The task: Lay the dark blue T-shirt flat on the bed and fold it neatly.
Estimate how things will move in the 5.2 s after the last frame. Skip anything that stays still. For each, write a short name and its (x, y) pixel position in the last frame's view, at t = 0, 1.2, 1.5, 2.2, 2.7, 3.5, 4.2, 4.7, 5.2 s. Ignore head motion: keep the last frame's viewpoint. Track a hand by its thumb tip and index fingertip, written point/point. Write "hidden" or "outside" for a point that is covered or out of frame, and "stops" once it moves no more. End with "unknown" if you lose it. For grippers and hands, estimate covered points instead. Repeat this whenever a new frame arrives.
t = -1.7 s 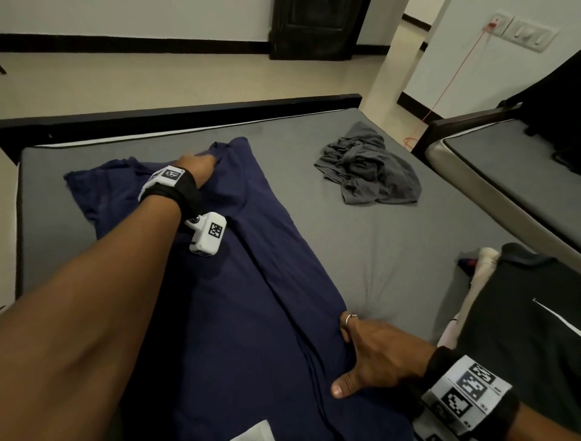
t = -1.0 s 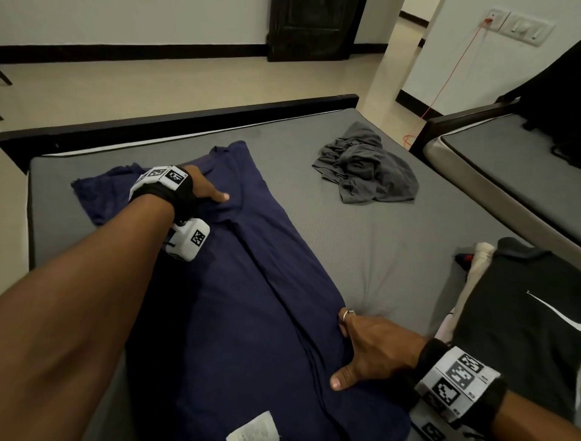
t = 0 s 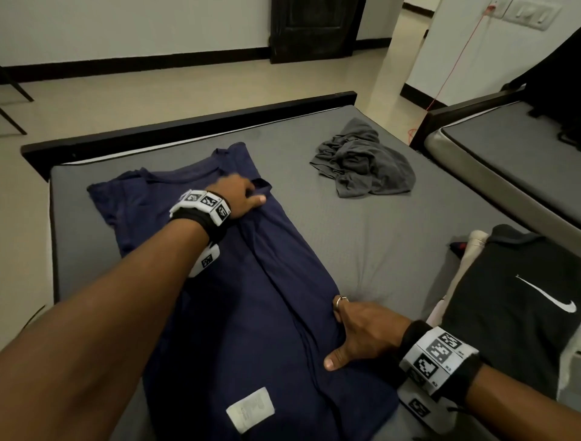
dark blue T-shirt: (243, 282) (241, 328) (238, 335) (230, 345) (223, 307) (217, 296) (272, 408) (279, 381) (264, 301)
left hand: (265, 195)/(252, 191) outside outside outside (173, 343)/(159, 307) (214, 418)/(212, 378) outside (196, 406)/(194, 397) (155, 270)/(160, 264)
right hand: (321, 366)/(331, 314) (365, 384)/(398, 369) (391, 368)/(395, 345) (374, 321)/(389, 336) (320, 270)/(321, 255) (312, 336)/(291, 319) (385, 416)/(392, 437) (356, 344)/(348, 352) (300, 222)/(298, 223)

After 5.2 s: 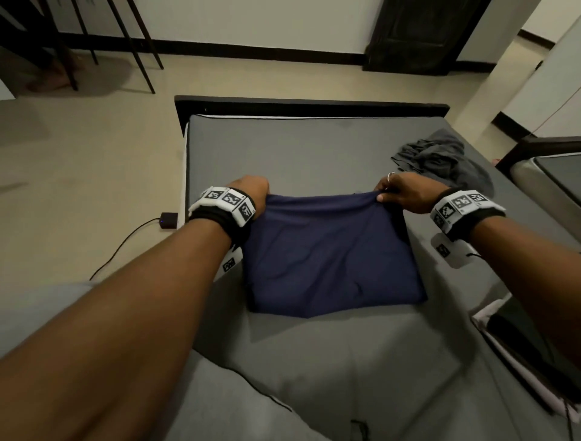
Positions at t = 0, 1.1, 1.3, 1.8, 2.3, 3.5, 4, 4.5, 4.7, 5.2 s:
dark blue T-shirt: (331, 253) (319, 250) (319, 250) (319, 250) (319, 250) (345, 275) (357, 270) (331, 292) (322, 326) (321, 290)
left hand: (260, 201)/(261, 200) (300, 266)/(260, 219) (334, 275)/(321, 216) (282, 227)/(245, 195) (294, 333)/(302, 261) (278, 274)/(302, 258) (278, 282)/(289, 270) (292, 327)/(282, 332) (309, 341)/(294, 350) (292, 239)/(301, 229)
right hand: (379, 197)/(376, 198) (375, 290)/(380, 245) (330, 260)/(338, 212) (344, 234)/(362, 199) (367, 311)/(367, 255) (330, 308)/(339, 280) (291, 339)/(307, 303) (331, 348)/(332, 338) (362, 390)/(367, 397) (363, 254)/(349, 243)

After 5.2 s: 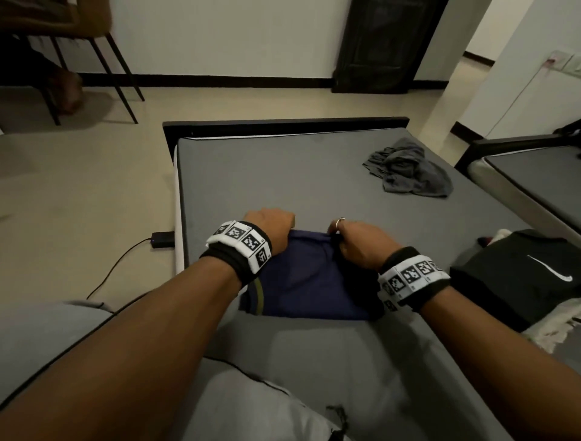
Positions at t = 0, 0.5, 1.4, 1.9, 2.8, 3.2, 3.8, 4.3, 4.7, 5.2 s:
dark blue T-shirt: (311, 277) (313, 272) (315, 274) (314, 271) (322, 298) (325, 278) (479, 256) (524, 271) (532, 271) (532, 271)
left hand: (282, 234)/(289, 226) (308, 296)/(309, 259) (300, 323)/(307, 247) (316, 317)/(322, 287) (307, 307)/(290, 290) (317, 265)/(312, 273) (434, 267)/(429, 255) (480, 256)/(465, 236) (563, 327)/(558, 282) (512, 356)/(507, 305)
right hand: (345, 243)/(332, 236) (302, 308)/(302, 265) (334, 327)/(333, 255) (320, 271)/(328, 237) (324, 272)/(334, 224) (345, 253)/(342, 245) (520, 221)/(508, 209) (562, 245)/(577, 237) (533, 268)/(511, 250) (548, 257)/(529, 244)

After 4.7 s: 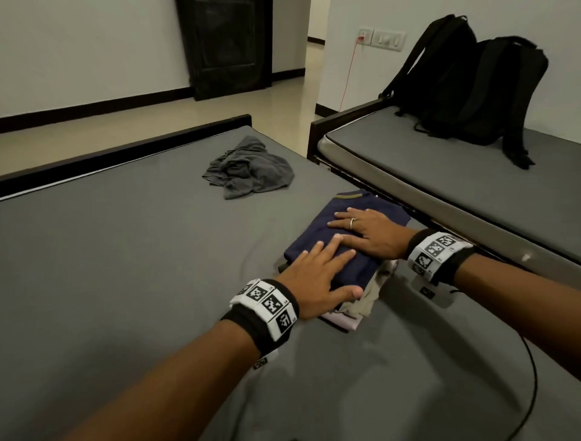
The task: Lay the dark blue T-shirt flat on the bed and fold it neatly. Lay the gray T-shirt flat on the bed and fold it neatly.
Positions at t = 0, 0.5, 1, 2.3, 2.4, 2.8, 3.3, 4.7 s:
gray T-shirt: (248, 169) (248, 169) (248, 169) (216, 186) (186, 217) (137, 321) (153, 324) (96, 172)
left hand: (359, 290)/(354, 246) (330, 336)/(325, 284) (210, 284)/(214, 243) (111, 267)/(104, 259) (112, 275)/(102, 268) (122, 314)/(116, 279) (107, 290)/(103, 289) outside
right hand: (337, 239)/(329, 224) (346, 225)/(346, 212) (273, 209)/(279, 193) (184, 265)/(191, 260) (145, 326)/(154, 324) (92, 310)/(103, 306) (124, 291)/(130, 268) (166, 2)/(167, 3)

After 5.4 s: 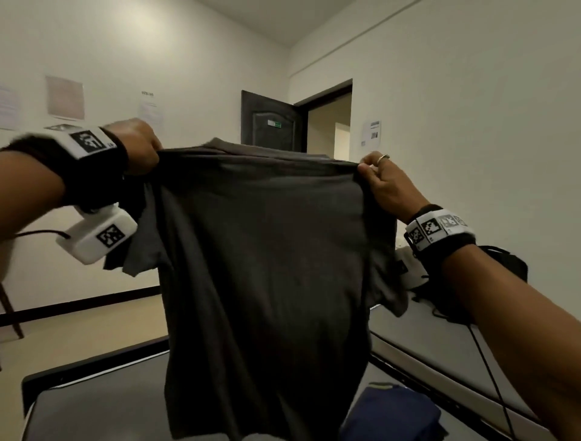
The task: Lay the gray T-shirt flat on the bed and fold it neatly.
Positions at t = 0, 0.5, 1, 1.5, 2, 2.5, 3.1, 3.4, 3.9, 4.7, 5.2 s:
gray T-shirt: (265, 286) (254, 286) (214, 292) (212, 299) (182, 300) (179, 318) (161, 343) (168, 343) outside outside outside
left hand: (146, 160)/(160, 166) (158, 163)/(153, 175) (97, 122)/(103, 131) (67, 158)/(73, 156) (57, 148)/(60, 158) (22, 166)/(30, 172) outside unknown
right hand: (355, 169)/(355, 173) (360, 164)/(357, 174) (345, 177)/(329, 168) (322, 171)/(308, 165) (311, 170)/(302, 172) (306, 181)/(297, 177) (293, 197)/(286, 198) (314, 212)/(320, 216) (255, 354)/(263, 361) (210, 359)/(213, 358) (207, 355)/(210, 347)

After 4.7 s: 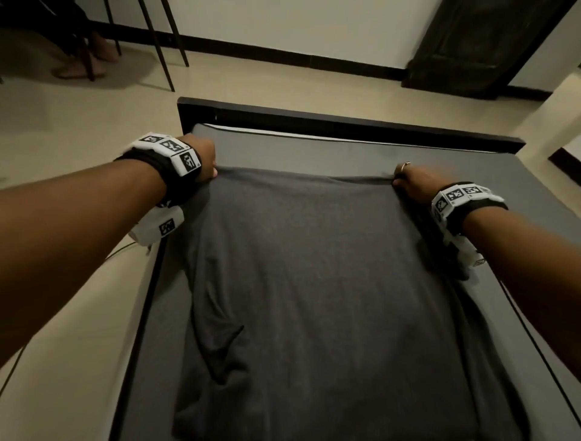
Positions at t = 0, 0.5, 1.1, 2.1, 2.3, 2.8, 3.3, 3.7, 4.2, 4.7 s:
gray T-shirt: (327, 305) (321, 278) (333, 276) (323, 243) (323, 235) (336, 243) (330, 247) (340, 247) (365, 265) (333, 274)
left hand: (214, 172)/(204, 168) (214, 162)/(196, 160) (242, 427)/(257, 347) (242, 304)/(248, 285) (243, 290)/(246, 273) (239, 215)/(239, 223) (260, 328)/(254, 286) (242, 248)/(253, 249) (198, 201)/(219, 215) (243, 335)/(200, 338)
right hand: (396, 180)/(398, 181) (391, 172)/(395, 163) (432, 394)/(444, 342) (407, 300)/(406, 285) (421, 302)/(408, 277) (517, 235)/(493, 240) (488, 248)/(496, 275) (461, 295)/(471, 286) (551, 312)/(558, 313) (515, 343)/(538, 347)

